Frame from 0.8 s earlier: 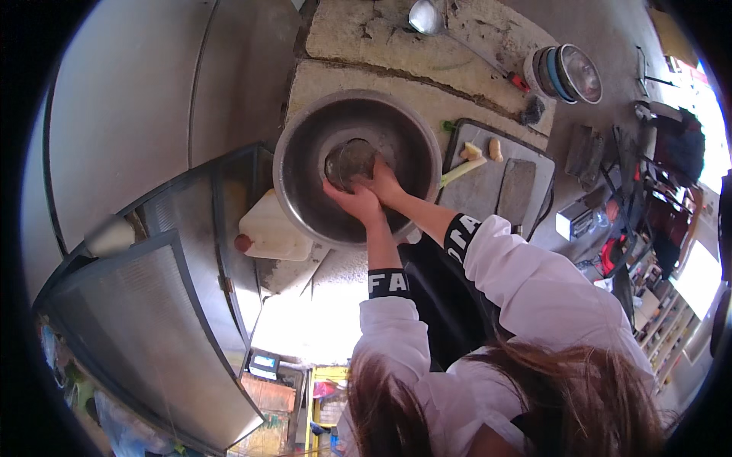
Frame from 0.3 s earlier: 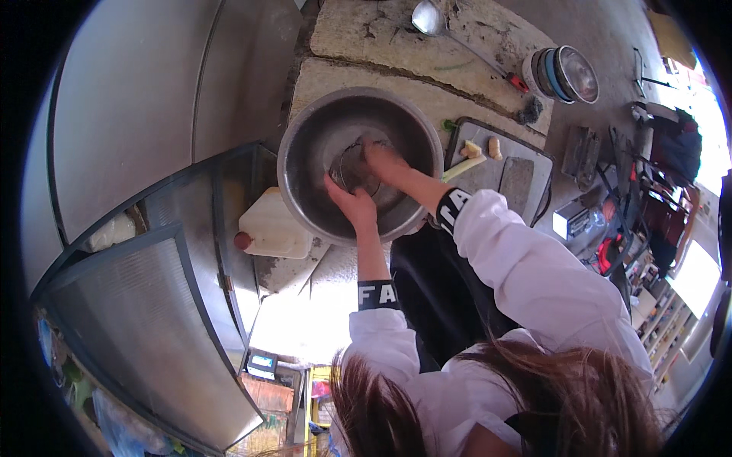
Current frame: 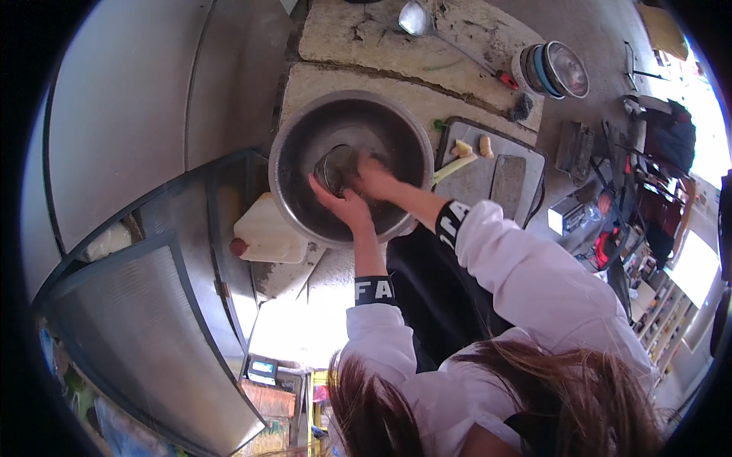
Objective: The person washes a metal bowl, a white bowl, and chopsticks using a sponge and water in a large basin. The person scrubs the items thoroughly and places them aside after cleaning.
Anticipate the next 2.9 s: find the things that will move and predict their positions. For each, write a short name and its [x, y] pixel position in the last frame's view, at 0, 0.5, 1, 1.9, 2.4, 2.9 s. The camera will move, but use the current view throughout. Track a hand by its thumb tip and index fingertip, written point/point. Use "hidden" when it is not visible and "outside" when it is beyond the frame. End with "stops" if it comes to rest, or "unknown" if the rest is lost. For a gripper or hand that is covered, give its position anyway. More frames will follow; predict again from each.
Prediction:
small metal bowl: [340, 170] [342, 177] [351, 170] [357, 163] [358, 177] [356, 169]
left hand: [346, 190]/[313, 174] [344, 195]/[314, 171] [358, 196]/[338, 174] [374, 191]/[374, 167] [379, 199]/[374, 182] [352, 179]/[346, 164]
right hand: [352, 169]/[359, 155] [356, 169]/[362, 157] [373, 160]/[370, 148] [374, 149]/[369, 140] [354, 144]/[361, 151] [346, 196]/[339, 187]

